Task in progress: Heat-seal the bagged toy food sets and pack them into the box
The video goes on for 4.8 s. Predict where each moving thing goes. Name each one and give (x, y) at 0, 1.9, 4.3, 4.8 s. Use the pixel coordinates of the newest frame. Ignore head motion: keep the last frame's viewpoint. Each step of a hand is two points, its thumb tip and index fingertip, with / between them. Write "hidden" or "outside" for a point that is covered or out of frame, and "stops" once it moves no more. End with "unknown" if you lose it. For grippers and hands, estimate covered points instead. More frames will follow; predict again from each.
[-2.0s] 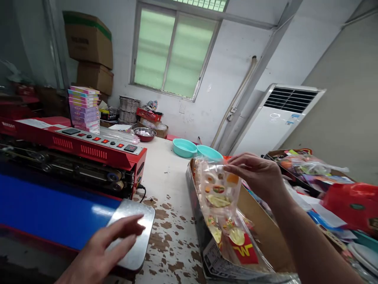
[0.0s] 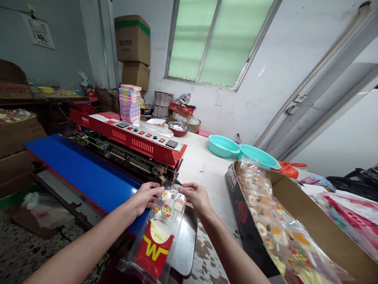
right hand: (178, 189)/(184, 187) (343, 219)/(350, 220) (219, 188)/(222, 183) (319, 267)/(332, 265)

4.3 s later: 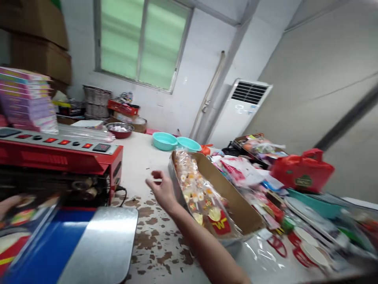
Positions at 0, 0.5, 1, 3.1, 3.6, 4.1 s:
bagged toy food set with red fries carton: (214, 213) (216, 212) (218, 188) hidden hidden hidden
bagged toy food set with red fries carton: hidden (197, 214) (197, 214) (197, 214) (197, 211) (210, 187)
right hand: (150, 178)/(154, 173) (214, 203)/(219, 199) (224, 176)/(229, 177) (115, 184)/(123, 181) (191, 204)/(196, 192) (214, 175)/(215, 173)

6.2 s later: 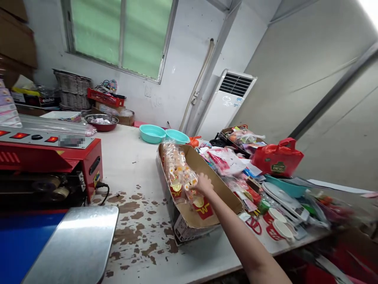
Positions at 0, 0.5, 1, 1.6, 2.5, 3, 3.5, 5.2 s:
bagged toy food set with red fries carton: (198, 200) (201, 191) (204, 180) (100, 234) (51, 261) hidden hidden hidden
bagged toy food set with red fries carton: hidden hidden hidden hidden (172, 183) (172, 183) (176, 183) (11, 267)

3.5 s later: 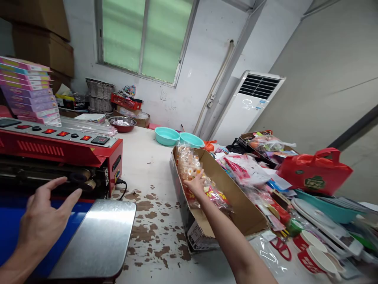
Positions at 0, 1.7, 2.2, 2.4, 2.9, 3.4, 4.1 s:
bagged toy food set with red fries carton: (191, 188) (54, 242) outside outside outside outside hidden
bagged toy food set with red fries carton: hidden (187, 185) (187, 185) (187, 182) (178, 158) (98, 229) (74, 255)
left hand: (81, 189)/(68, 179) (82, 191)/(78, 191) unknown
right hand: (186, 181)/(205, 169) (100, 181)/(112, 177) (179, 162)/(189, 156) (180, 178)/(197, 167) (168, 157)/(198, 134) (120, 170)/(125, 166) (103, 188)/(113, 183)

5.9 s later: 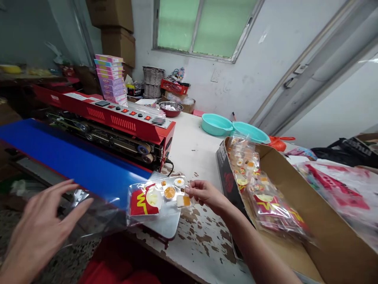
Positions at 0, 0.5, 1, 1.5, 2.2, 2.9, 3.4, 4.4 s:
bagged toy food set with red fries carton: (157, 197) (149, 200) (143, 203) (145, 202) (152, 205) (175, 203) (173, 205) outside
empty clear plastic bag: (93, 211) (82, 219) (82, 219) (82, 219) (82, 219) (82, 219) (82, 219) hidden
right hand: (185, 189)/(188, 191) (167, 199)/(166, 194) (164, 204)/(166, 200) (165, 192)/(168, 191) (174, 194)/(181, 176) (181, 196)/(186, 176) (181, 192)/(180, 175) (175, 204)/(183, 202)

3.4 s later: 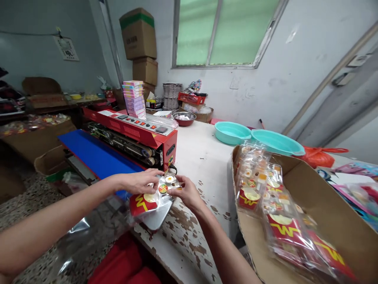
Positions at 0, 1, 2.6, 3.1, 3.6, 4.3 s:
bagged toy food set with red fries carton: (151, 196) (64, 252) (122, 180) hidden hidden (60, 123)
bagged toy food set with red fries carton: (250, 189) (250, 189) (250, 189) (253, 186) (257, 165) (161, 204)
left hand: (156, 193)/(157, 194) (153, 185)/(154, 184) (139, 160)/(139, 159) unknown
right hand: (167, 191)/(172, 178) (152, 195)/(163, 197) (156, 157)/(162, 162) (250, 176)/(278, 173) (242, 161)/(288, 149) (169, 159)/(174, 162)

